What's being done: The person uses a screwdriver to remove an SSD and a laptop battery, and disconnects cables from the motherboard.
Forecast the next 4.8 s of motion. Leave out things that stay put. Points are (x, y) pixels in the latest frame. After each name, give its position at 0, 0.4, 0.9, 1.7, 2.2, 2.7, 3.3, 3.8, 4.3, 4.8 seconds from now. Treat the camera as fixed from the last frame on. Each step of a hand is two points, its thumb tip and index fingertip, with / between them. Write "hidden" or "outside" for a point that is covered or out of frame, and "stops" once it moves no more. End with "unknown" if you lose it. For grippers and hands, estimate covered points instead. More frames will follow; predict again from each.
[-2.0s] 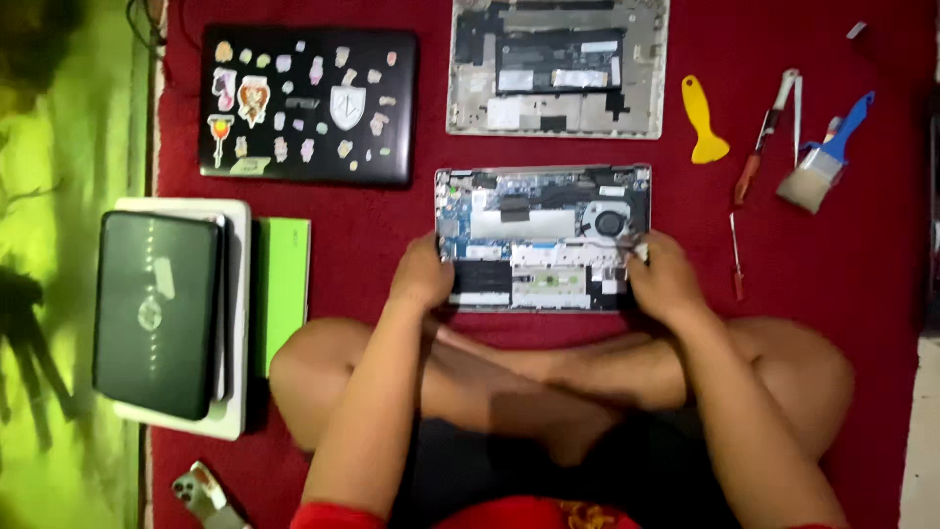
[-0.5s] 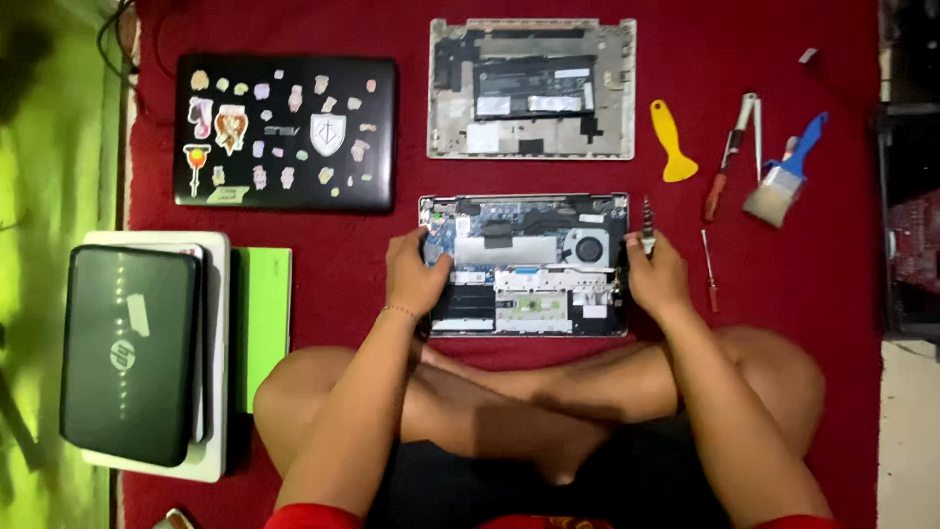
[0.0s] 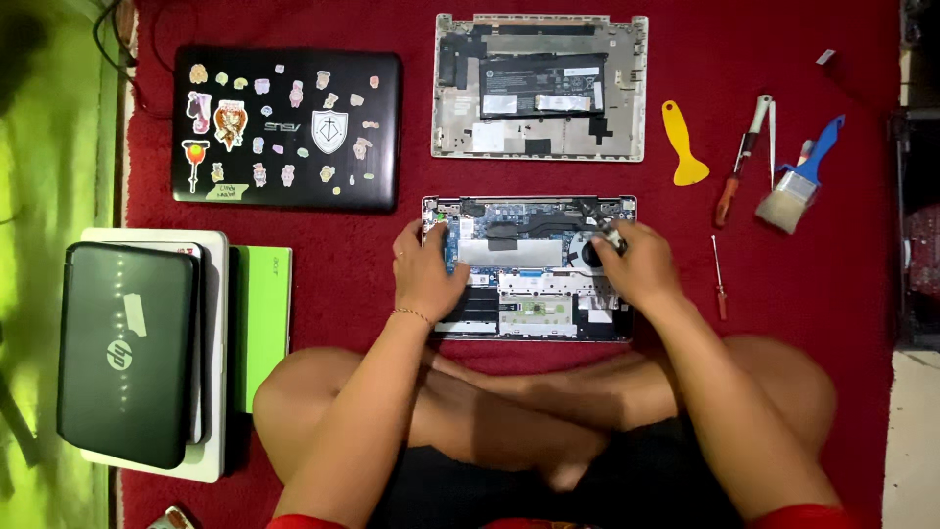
black and silver screwdriver: (607, 231) (538, 211) (490, 207) (516, 172) (509, 195) (510, 194) (631, 196) (590, 199) (555, 202) (542, 201)
left hand: (463, 268)/(442, 228) (468, 250)/(461, 227) (457, 237)/(458, 224) (458, 239)/(468, 224) (452, 236)/(462, 230) (453, 235)/(463, 227) (475, 246)/(471, 206) (475, 249)/(470, 207) (476, 250)/(483, 211) (477, 249)/(466, 205)
right hand: (597, 242)/(609, 227) (535, 226)/(539, 207) (504, 217)/(507, 209) (521, 193)/(524, 174) (514, 208)/(509, 186) (511, 199)/(517, 187) (615, 221)/(620, 209) (582, 220)/(589, 212) (559, 220)/(568, 220) (555, 218)/(559, 211)

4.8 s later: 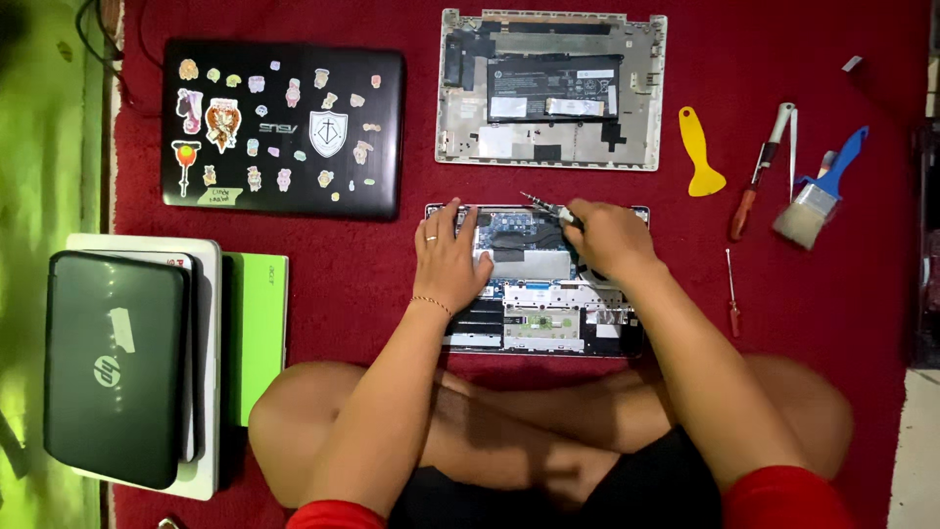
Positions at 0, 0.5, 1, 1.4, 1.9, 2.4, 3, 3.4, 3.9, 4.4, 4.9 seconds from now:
black and silver screwdriver: (555, 210) (516, 207) (516, 215) (518, 217) (518, 222) (518, 224) (529, 209) (522, 213) (488, 217) (468, 219) (470, 214)
left hand: (485, 258)/(475, 212) (486, 259)/(470, 211) (477, 252)/(452, 206) (478, 250)/(468, 210) (478, 250)/(469, 210) (477, 250)/(470, 208) (464, 237)/(465, 227) (454, 233)/(459, 225) stops
right hand: (568, 229)/(572, 221) (528, 222)/(534, 216) (532, 230)/(537, 212) (535, 230)/(536, 207) (540, 224)/(540, 211) (543, 226)/(541, 212) (543, 229)/(537, 205) (520, 237)/(532, 227) (493, 242)/(499, 236) (470, 237)/(489, 237) (472, 236)/(491, 235)

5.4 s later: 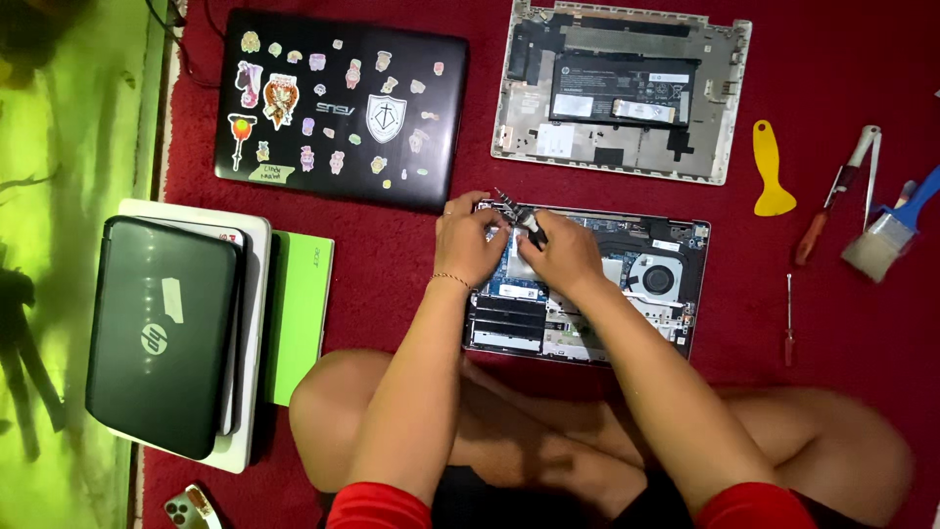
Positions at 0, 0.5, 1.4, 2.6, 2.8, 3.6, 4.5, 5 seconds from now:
black and silver screwdriver: (523, 219) (564, 253) hidden hidden hidden hidden hidden hidden
right hand: (519, 243)/(539, 240) (571, 264)/(571, 245) (515, 245)/(520, 240) (508, 242)/(516, 239) (507, 243)/(513, 239) (517, 237)/(524, 233) (516, 228)/(522, 223) (515, 230)/(521, 220)

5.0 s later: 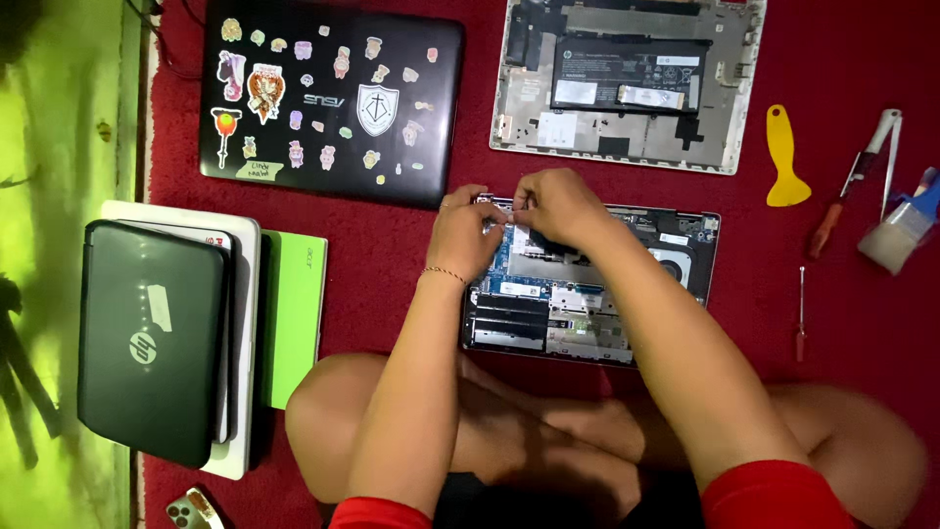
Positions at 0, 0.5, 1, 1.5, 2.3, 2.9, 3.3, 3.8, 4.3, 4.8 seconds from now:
right hand: (515, 223)/(522, 213) (512, 222)/(519, 214) (515, 218)/(519, 208) (518, 218)/(518, 206) (508, 224)/(517, 209) (508, 222)/(518, 208) (517, 219)/(517, 212) (519, 231)/(520, 223) (514, 223)/(521, 217) (525, 205)/(525, 200)

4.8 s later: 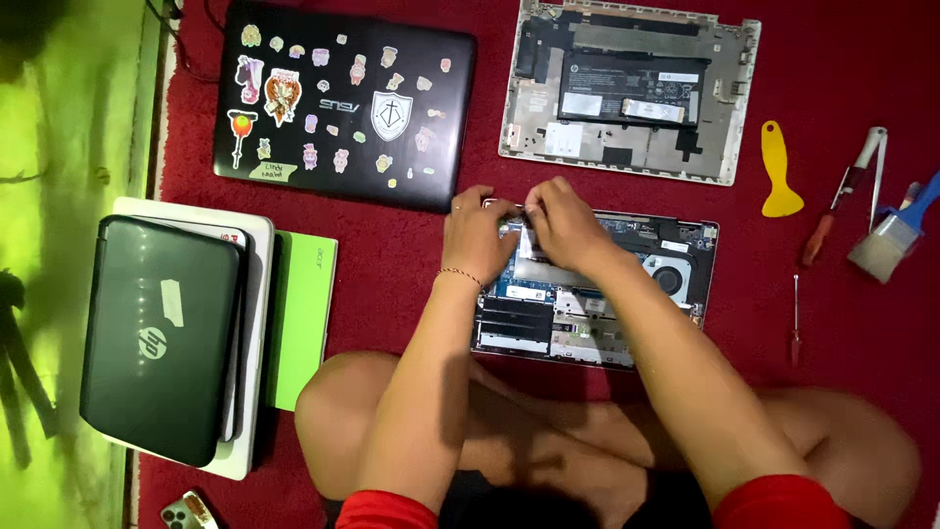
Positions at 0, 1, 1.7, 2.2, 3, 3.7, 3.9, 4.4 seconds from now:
left hand: (512, 235)/(514, 215) (514, 218)/(514, 212) (507, 219)/(516, 205) (518, 225)/(529, 213) (525, 233)/(517, 228) (520, 217)/(523, 215) (516, 209)/(517, 203) (510, 213)/(506, 208)
right hand: (532, 212)/(532, 207) (535, 240)/(539, 235) (536, 217)/(539, 215) (557, 191)/(552, 193) (578, 233)/(575, 210) (540, 231)/(538, 218) (541, 234)/(539, 220) (544, 230)/(548, 213)

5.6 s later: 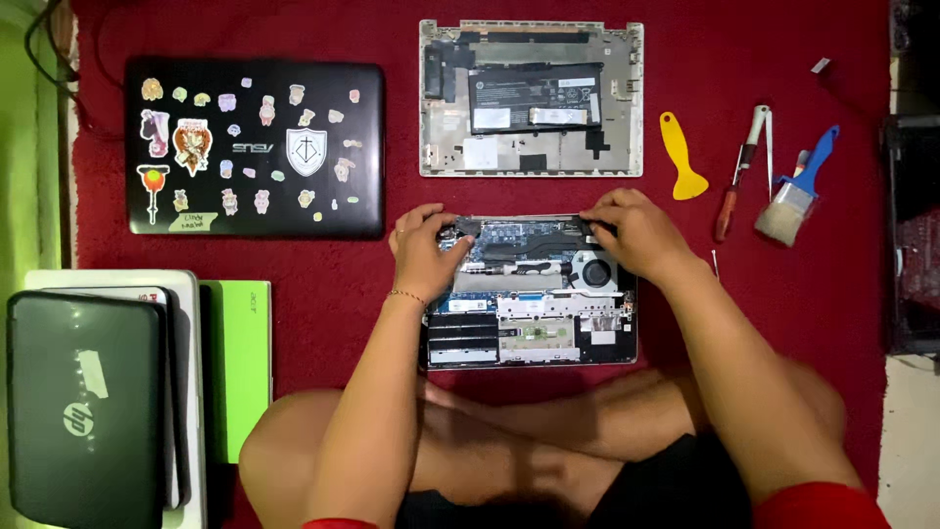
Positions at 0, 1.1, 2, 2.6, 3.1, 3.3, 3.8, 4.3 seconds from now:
left hand: (470, 244)/(457, 224) (527, 256)/(526, 242) (547, 251)/(555, 239) (550, 249)/(551, 236) (556, 243)/(554, 230) (560, 236)/(562, 225) (560, 228)/(562, 221) (559, 227)/(562, 221)
right hand: (595, 231)/(589, 220) (580, 240)/(579, 230) (575, 239)/(581, 230) (574, 245)/(579, 231) (577, 235)/(577, 229) (577, 227)/(577, 221) (580, 238)/(582, 230) (575, 238)/(577, 228)

